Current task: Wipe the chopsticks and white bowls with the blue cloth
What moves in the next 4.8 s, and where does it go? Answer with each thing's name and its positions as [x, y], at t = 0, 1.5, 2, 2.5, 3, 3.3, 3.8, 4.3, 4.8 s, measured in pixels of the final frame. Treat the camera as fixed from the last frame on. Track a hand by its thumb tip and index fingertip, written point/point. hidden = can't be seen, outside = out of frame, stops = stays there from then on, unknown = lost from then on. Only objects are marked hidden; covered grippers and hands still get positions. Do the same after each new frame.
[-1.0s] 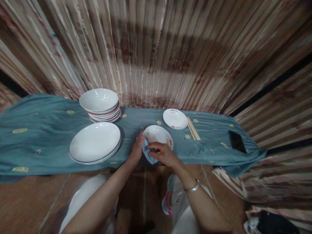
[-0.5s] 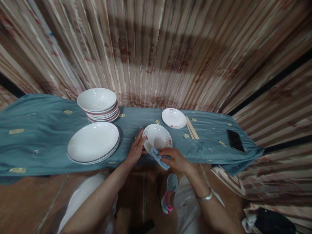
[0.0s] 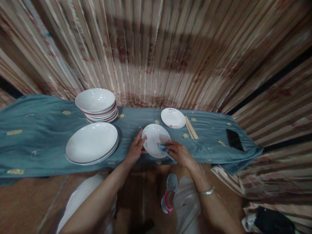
small white dish with red flowers: [156, 141] [157, 141] [157, 139] [156, 141] [155, 142] [155, 141] [155, 138] [155, 134] [153, 141]
light blue cloth: [166, 151] [148, 131] [145, 145] [157, 152] [173, 140] [174, 139] [177, 133] [165, 132] [151, 127]
left hand: [146, 138]/[142, 130] [146, 138]/[142, 131] [144, 137]/[141, 131] [146, 140]/[141, 131] [146, 143]/[143, 133] [156, 160]/[159, 155] [157, 151]/[161, 151] [151, 135]/[151, 135] [150, 136]/[150, 136]
right hand: [169, 152]/[164, 151] [149, 136]/[147, 128] [146, 148]/[141, 147] [161, 154]/[155, 154] [175, 139]/[172, 139] [176, 136]/[175, 138] [180, 132]/[178, 131] [170, 135]/[168, 125] [153, 135]/[151, 123]

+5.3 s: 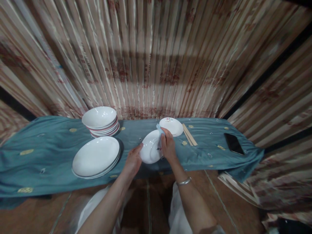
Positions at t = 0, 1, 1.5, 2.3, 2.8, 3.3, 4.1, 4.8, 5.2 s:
light blue cloth: [160, 135] [161, 144] [162, 143] [149, 152] [140, 148] [139, 145] [146, 148] [156, 147] [153, 154]
left hand: [144, 144]/[147, 145] [138, 143]/[140, 142] [137, 146]/[139, 142] [137, 145]/[140, 142] [137, 142]/[140, 142] [137, 142]/[141, 141] [143, 143]/[145, 145] stops
right hand: [163, 135]/[161, 128] [163, 141]/[161, 139] [163, 143]/[161, 141] [154, 163]/[149, 151] [142, 157]/[137, 148] [142, 152]/[137, 144] [149, 155]/[148, 142] [158, 150]/[157, 141] [156, 159]/[152, 150]

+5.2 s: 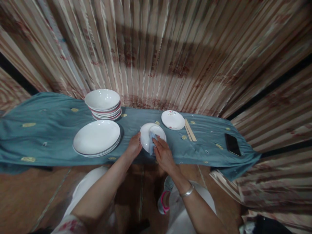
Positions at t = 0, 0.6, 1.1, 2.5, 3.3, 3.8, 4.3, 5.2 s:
small white dish with red flowers: [153, 138] [154, 137] [155, 138] [158, 135] [157, 141] [156, 141] [154, 140] [147, 134]
light blue cloth: [152, 142] [156, 133] [161, 136] [151, 139] [153, 124] [163, 134] [166, 139] [159, 142]
left hand: [143, 131]/[144, 132] [147, 130]/[148, 133] [147, 129]/[147, 134] [155, 140]/[156, 135] [154, 145]/[156, 141] [153, 145]/[154, 141] [149, 139]/[149, 136] [142, 133]/[140, 130]
right hand: [155, 148]/[152, 139] [158, 136]/[155, 128] [163, 139]/[161, 133] [155, 142]/[149, 133] [155, 125]/[152, 123] [165, 125]/[161, 129] [165, 130]/[164, 134] [162, 134]/[159, 134]

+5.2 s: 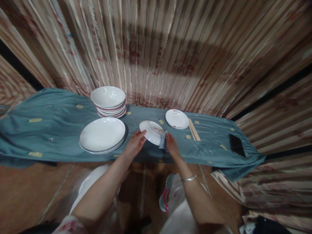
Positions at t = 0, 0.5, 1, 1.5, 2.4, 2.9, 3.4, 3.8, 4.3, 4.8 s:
small white dish with red flowers: [152, 133] [151, 132] [154, 130] [156, 132] [156, 135] [157, 138] [163, 144] stops
light blue cloth: [163, 140] [158, 144] [153, 139] [152, 138] [159, 144] [158, 147] [158, 126] [165, 130] [169, 138] [170, 142]
left hand: [147, 131]/[145, 129] [148, 131]/[146, 129] [150, 131]/[150, 131] [152, 133]/[153, 137] [159, 143]/[158, 141] [163, 148]/[159, 151] [167, 154]/[167, 155] [166, 154]/[168, 156] [164, 150]/[166, 151] [164, 148]/[165, 148]
right hand: [166, 133]/[163, 133] [161, 141]/[164, 133] [153, 142]/[157, 129] [152, 137]/[152, 126] [159, 137]/[154, 130] [158, 141]/[151, 135] [159, 128]/[154, 125] [166, 125]/[162, 129] [170, 134]/[166, 134] [171, 140]/[167, 137]

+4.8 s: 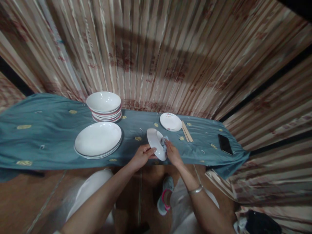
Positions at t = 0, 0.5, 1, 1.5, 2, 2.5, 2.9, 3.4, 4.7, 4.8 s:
small white dish with red flowers: [157, 144] [155, 141] [161, 147] [161, 145] [159, 143] [150, 137] [147, 135] [152, 132] [160, 139] [160, 140]
light blue cloth: [165, 144] [155, 147] [156, 136] [165, 134] [165, 138] [161, 144] [158, 149] [155, 148] [170, 154] [171, 153]
left hand: [159, 149]/[160, 149] [160, 152]/[157, 156] [164, 157]/[164, 160] [164, 157]/[164, 159] [162, 151]/[164, 152] [155, 143]/[157, 143] [152, 143]/[154, 145] [156, 149]/[157, 151] [156, 151]/[159, 144] [154, 149]/[155, 141]
right hand: [166, 142]/[162, 139] [156, 146]/[154, 135] [157, 130]/[152, 128] [164, 128]/[161, 132] [164, 131]/[159, 135] unknown

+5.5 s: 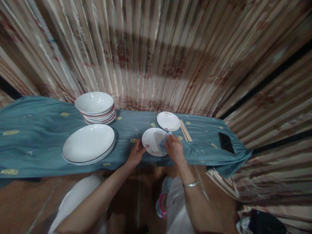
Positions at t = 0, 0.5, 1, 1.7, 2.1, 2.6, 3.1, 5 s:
small white dish with red flowers: [156, 142] [156, 141] [157, 142] [156, 141] [156, 141] [158, 141] [164, 134] [170, 119]
light blue cloth: [165, 140] [162, 133] [145, 141] [158, 148] [159, 143] [174, 148] [176, 156] hidden
left hand: [147, 147]/[142, 138] [147, 148]/[145, 138] [147, 149]/[145, 138] [147, 148]/[145, 138] [147, 147]/[145, 138] [148, 144]/[144, 136] [153, 141]/[148, 134] [163, 140]/[159, 132]
right hand: [166, 142]/[166, 137] [159, 137]/[158, 132] [145, 139]/[143, 133] [160, 149]/[156, 143] [160, 146]/[158, 140] [176, 142]/[171, 142] [173, 143]/[171, 149] unknown

